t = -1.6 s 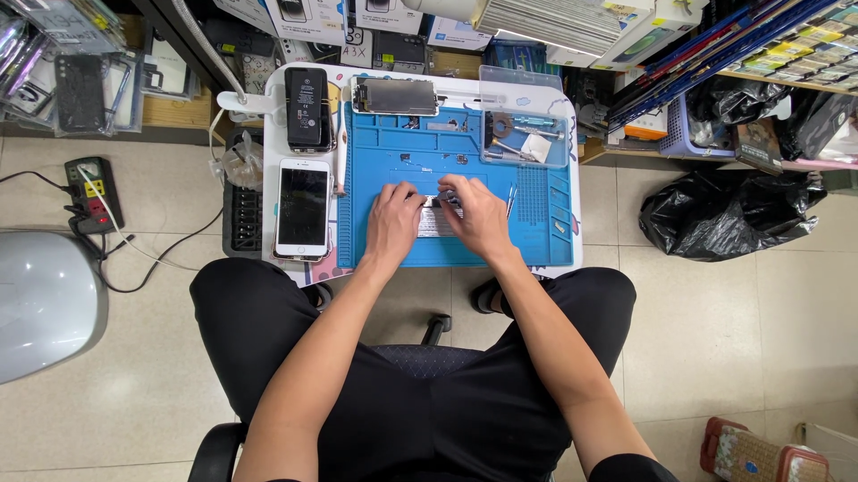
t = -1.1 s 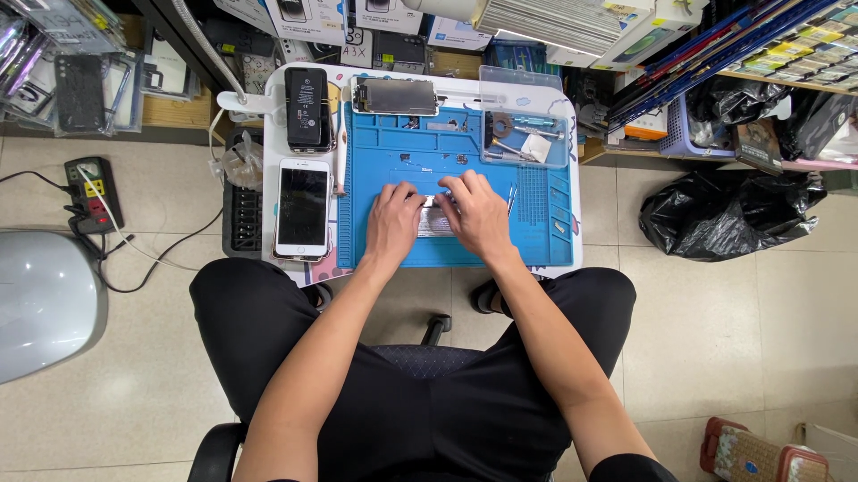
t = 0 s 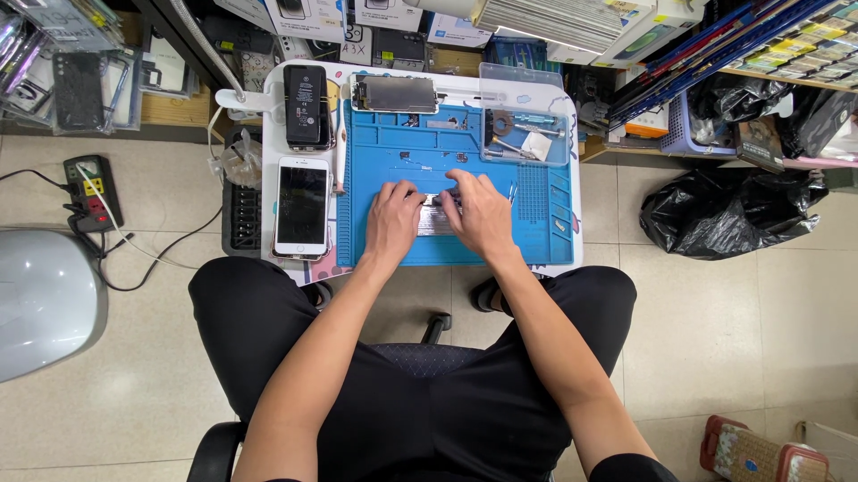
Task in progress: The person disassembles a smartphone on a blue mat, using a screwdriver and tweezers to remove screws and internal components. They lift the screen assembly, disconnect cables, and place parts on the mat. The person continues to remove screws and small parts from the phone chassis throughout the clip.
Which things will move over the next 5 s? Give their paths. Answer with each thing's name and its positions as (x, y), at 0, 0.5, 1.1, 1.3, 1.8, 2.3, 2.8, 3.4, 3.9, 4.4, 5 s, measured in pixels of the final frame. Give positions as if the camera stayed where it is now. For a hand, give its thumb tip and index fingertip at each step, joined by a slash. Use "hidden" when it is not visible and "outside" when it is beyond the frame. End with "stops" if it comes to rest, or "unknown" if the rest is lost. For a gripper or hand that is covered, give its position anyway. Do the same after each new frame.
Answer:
silver precision screwdriver: (449, 195) (454, 194) (463, 191) (463, 191) (538, 154) (541, 141) (533, 150) (523, 150) stops
metal tweezers: (512, 197) (512, 197) (512, 197) (512, 197) (512, 197) (512, 197) (512, 197) (523, 206) (516, 227) (544, 201) (534, 204)
left hand: (419, 203)/(422, 200) (420, 206)/(422, 201) (433, 206)/(433, 202) (432, 205)/(433, 203) (435, 206)/(434, 205) (435, 204)/(435, 204) (439, 209)/(437, 210) (444, 209)/(444, 209) stops
right hand: (446, 191)/(448, 173) (449, 193)/(457, 174) (457, 191)/(470, 172) (457, 192)/(469, 172) (528, 152)/(534, 151) (533, 152)/(538, 142) (533, 158)/(537, 154) (507, 215)/(513, 212) (480, 214)/(484, 197) (488, 194)/(482, 191) (477, 199)/(474, 194)

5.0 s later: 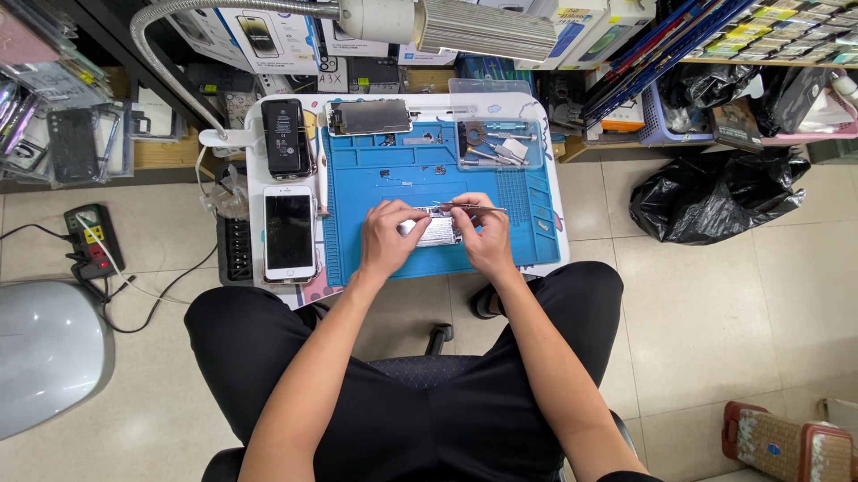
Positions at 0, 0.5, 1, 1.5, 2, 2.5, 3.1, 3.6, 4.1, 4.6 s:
metal tweezers: (476, 208) (470, 216) (473, 221) (470, 224) (470, 223) (469, 222) (500, 198) (497, 204) stops
left hand: (425, 220)/(427, 218) (424, 214)/(428, 210) (425, 213)/(428, 210) (425, 213)/(428, 210) (425, 213)/(428, 210) (424, 213)/(428, 210) (416, 230)/(415, 218) (411, 229)/(411, 220) (401, 220)/(410, 216) (400, 221)/(410, 217)
right hand: (451, 207)/(449, 203) (445, 211)/(443, 208) (446, 215)/(443, 217) (442, 218)/(439, 221) (443, 216)/(440, 219) (443, 217)/(440, 219) (485, 197)/(485, 193) (484, 208)/(485, 203) stops

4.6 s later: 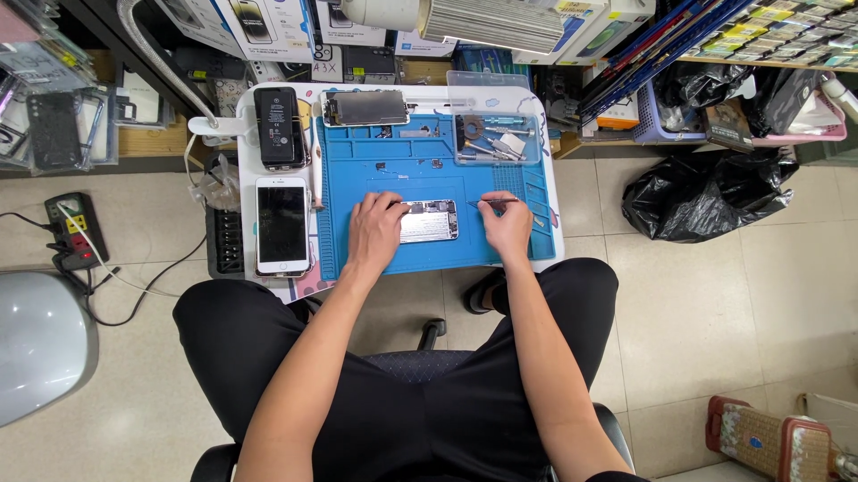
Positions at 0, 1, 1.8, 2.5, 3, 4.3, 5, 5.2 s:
silver precision screwdriver: (487, 150) (487, 150) (487, 150) (487, 150) (484, 141) (442, 184) (434, 186) (434, 187)
left hand: (397, 214)/(407, 211) (404, 214)/(403, 207) (395, 211)/(400, 204) (403, 219)/(404, 206) (409, 229)/(404, 203) (411, 239)/(411, 209) stops
right hand: (481, 207)/(482, 200) (487, 217)/(491, 201) (512, 196)/(512, 193) (492, 148)/(498, 139) (490, 148)/(493, 139) (430, 187)/(429, 184) (421, 194)/(422, 188) (421, 193)/(422, 187)

